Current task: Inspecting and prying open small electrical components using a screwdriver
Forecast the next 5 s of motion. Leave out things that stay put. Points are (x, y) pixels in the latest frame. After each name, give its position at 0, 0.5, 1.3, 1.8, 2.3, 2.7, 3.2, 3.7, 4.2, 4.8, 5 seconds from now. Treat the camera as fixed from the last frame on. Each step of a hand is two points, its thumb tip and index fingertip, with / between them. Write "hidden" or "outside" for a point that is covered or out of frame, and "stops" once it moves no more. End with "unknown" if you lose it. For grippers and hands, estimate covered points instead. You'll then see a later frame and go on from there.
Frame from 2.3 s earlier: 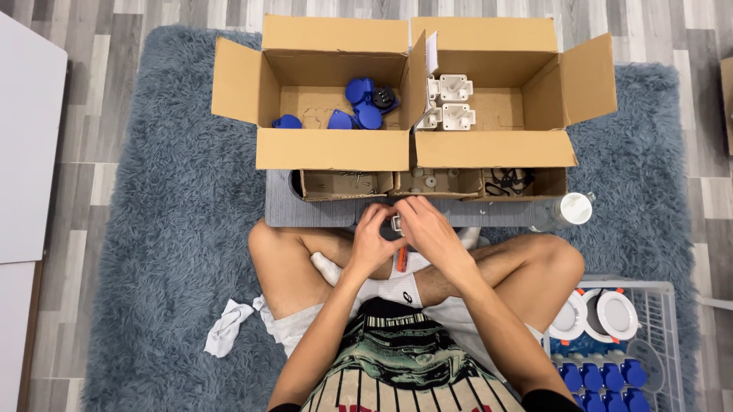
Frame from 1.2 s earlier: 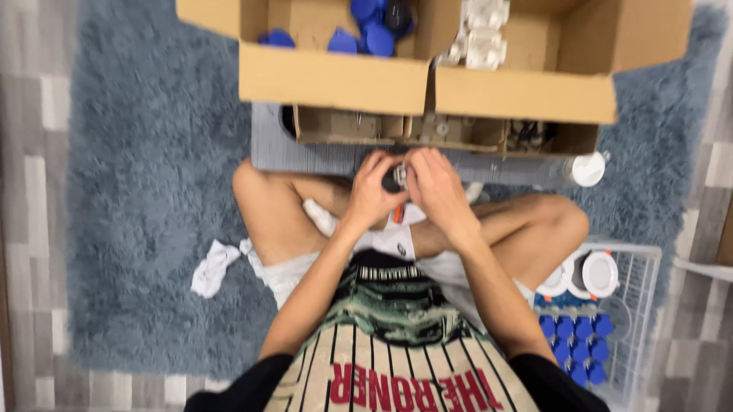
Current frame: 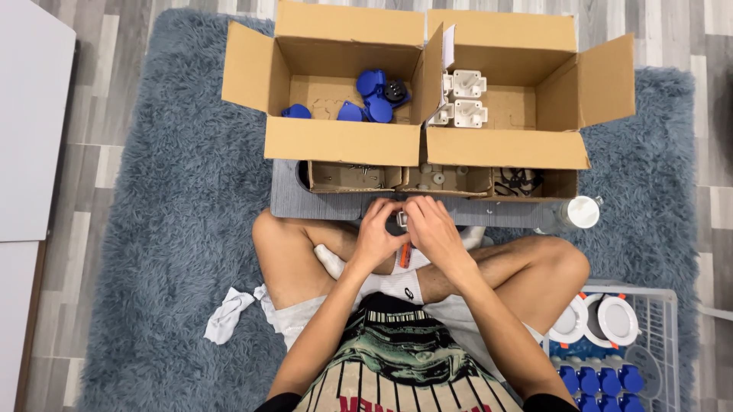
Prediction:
right hand: (410, 212)/(407, 214) (410, 212)/(407, 215) (410, 214)/(408, 217) (414, 215)/(410, 218) (413, 210)/(408, 214) (426, 207)/(426, 208) (425, 208)/(435, 206) (411, 206)/(412, 207) (407, 213)/(404, 214) stops

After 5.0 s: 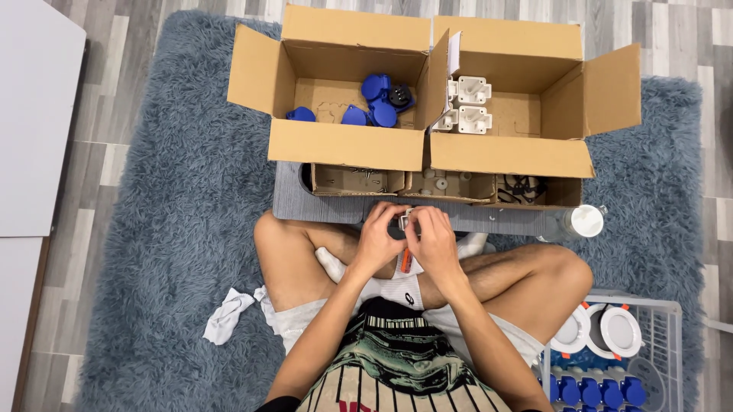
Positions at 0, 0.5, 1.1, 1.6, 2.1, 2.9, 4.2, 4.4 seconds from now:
right hand: (412, 220)/(411, 222) (412, 218)/(411, 221) (412, 218)/(411, 221) (413, 220)/(412, 222) (411, 220)/(411, 223) (431, 221)/(439, 223) (411, 217)/(417, 222) (411, 215)/(417, 221)

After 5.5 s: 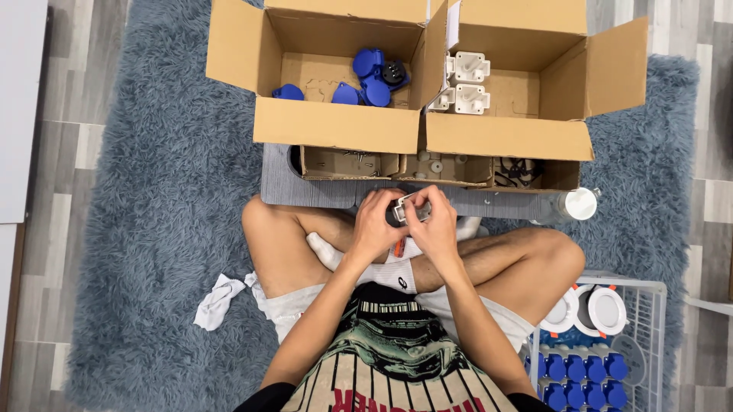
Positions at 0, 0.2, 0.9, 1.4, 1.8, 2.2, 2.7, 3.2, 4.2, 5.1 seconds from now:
right hand: (406, 204)/(417, 207) (407, 204)/(418, 206) (408, 204)/(419, 204) (409, 204)/(419, 204) (405, 205)/(414, 203) (408, 204)/(417, 203) (408, 206)/(415, 204) (407, 204)/(416, 201) (402, 206)/(409, 203) (419, 210)/(409, 204)

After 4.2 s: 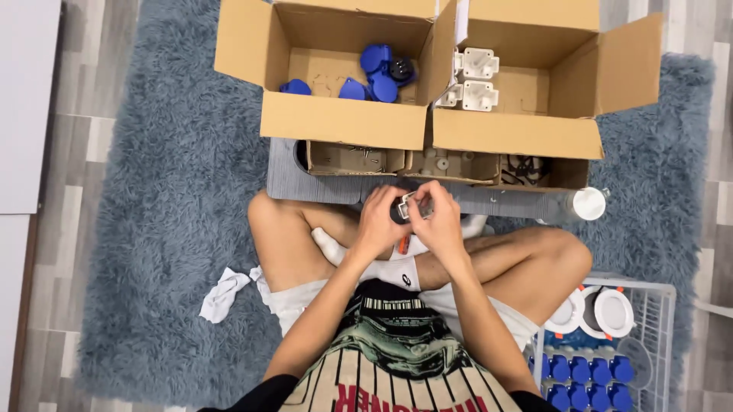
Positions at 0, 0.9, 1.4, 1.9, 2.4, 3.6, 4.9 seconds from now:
left hand: (419, 221)/(407, 197) (418, 231)/(404, 204) (416, 236)/(415, 195) (411, 222)/(407, 185) (407, 214)/(404, 180) (403, 222)/(399, 185) (403, 223)/(398, 185)
right hand: (407, 204)/(415, 200) (425, 207)/(415, 201) (446, 205)/(437, 198) (447, 200)/(448, 192) (424, 190)/(421, 187) (409, 194)/(401, 188) (410, 194)/(404, 191)

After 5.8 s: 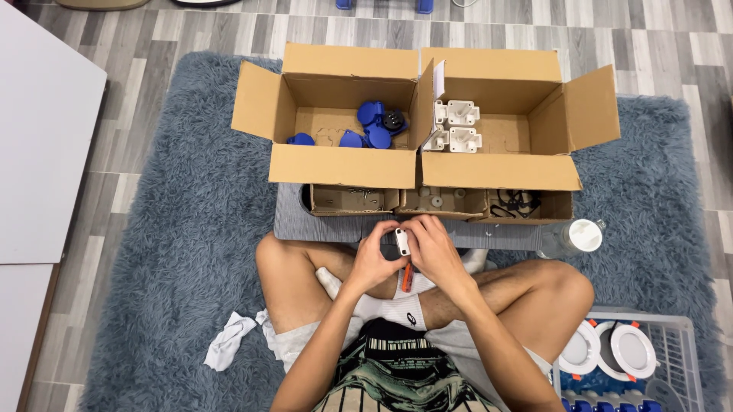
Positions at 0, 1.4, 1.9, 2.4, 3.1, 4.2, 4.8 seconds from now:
right hand: (408, 231)/(402, 228) (408, 229)/(401, 227) (410, 230)/(402, 229) (410, 229)/(402, 228) (409, 237)/(402, 235) (420, 245)/(416, 248) (420, 247)/(415, 249)

